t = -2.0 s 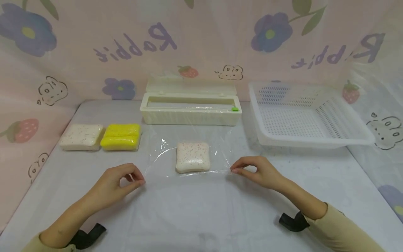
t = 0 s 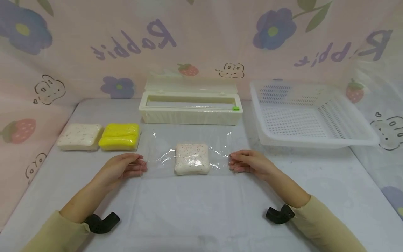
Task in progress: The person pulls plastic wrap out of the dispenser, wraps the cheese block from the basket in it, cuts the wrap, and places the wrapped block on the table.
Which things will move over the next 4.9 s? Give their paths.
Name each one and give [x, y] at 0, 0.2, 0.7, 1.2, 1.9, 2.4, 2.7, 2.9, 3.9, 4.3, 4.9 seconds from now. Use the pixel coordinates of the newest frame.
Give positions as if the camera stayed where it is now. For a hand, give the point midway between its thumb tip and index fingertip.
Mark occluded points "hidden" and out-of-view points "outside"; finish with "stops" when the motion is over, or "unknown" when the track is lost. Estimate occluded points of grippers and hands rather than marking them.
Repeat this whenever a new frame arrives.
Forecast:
white speckled cheese block: [192, 158] [192, 158] [192, 158] [192, 158] [193, 150] [193, 139] [192, 135] [192, 132] [192, 129] stops
clear plastic wrap sheet: [188, 151] [188, 151] [189, 151] [191, 151] [192, 144] [192, 137] [192, 133] [192, 131] [191, 129] stops
left hand: [143, 158] [138, 155] [167, 160] [182, 165] [180, 152] [179, 138] [179, 129] [179, 125] [160, 128] [154, 120] [152, 119]
right hand: [233, 159] [234, 153] [213, 164] [204, 167] [207, 150] [208, 134] [208, 129] [208, 126] [225, 120] stops

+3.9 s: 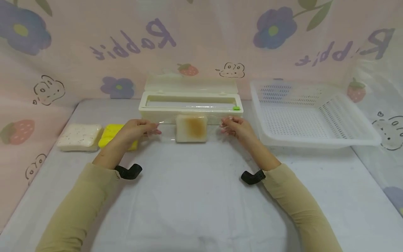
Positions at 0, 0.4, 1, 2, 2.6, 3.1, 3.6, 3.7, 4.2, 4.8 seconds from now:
left hand: [160, 128] [154, 121] [151, 120] [142, 104] [148, 102] [162, 96] [200, 95] [208, 96] [229, 102] [240, 109]
right hand: [225, 120] [225, 120] [226, 122] [237, 115] [238, 107] stops

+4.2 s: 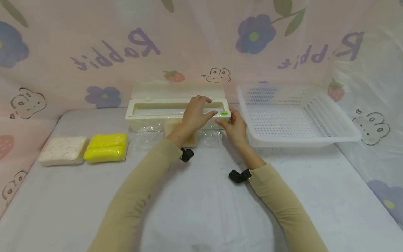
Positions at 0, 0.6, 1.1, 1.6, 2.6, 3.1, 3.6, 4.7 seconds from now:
green slide cutter: [224, 113] [224, 113] [220, 113] [199, 113] [163, 114] [149, 115] [136, 115] [129, 114]
left hand: [216, 106] [227, 112] [223, 113] [201, 113] [164, 114] [148, 114] [135, 115] [146, 130]

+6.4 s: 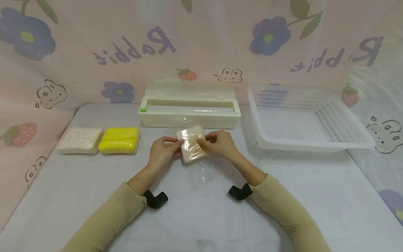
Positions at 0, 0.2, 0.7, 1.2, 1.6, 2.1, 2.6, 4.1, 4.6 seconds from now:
white speckled cheese block: [192, 144] [192, 147] [191, 157] stops
clear plastic wrap sheet: [193, 150] [193, 153] [192, 163] [191, 163] [191, 163] [191, 165] [191, 170] [191, 160] [191, 157]
left hand: [181, 142] [180, 143] [180, 151] [180, 143] [185, 140] [186, 140] [188, 147] [186, 166] [185, 158]
right hand: [202, 141] [203, 147] [202, 158] [202, 144] [196, 142] [196, 141] [198, 143] [198, 169] [201, 160]

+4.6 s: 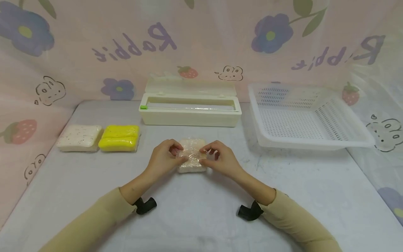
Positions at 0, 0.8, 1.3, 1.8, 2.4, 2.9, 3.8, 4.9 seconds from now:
white speckled cheese block: [192, 155] [192, 154] [192, 155] [193, 154] [194, 155] [193, 150] [186, 145] [164, 138]
clear plastic wrap sheet: [192, 155] [192, 154] [192, 155] [193, 154] [194, 155] [193, 150] [186, 145] [164, 138]
left hand: [185, 156] [183, 165] [188, 167] [192, 166] [189, 164] [183, 154] [170, 138] [150, 133]
right hand: [202, 158] [207, 165] [201, 166] [205, 142] [204, 146] [208, 139] [203, 145] [177, 136]

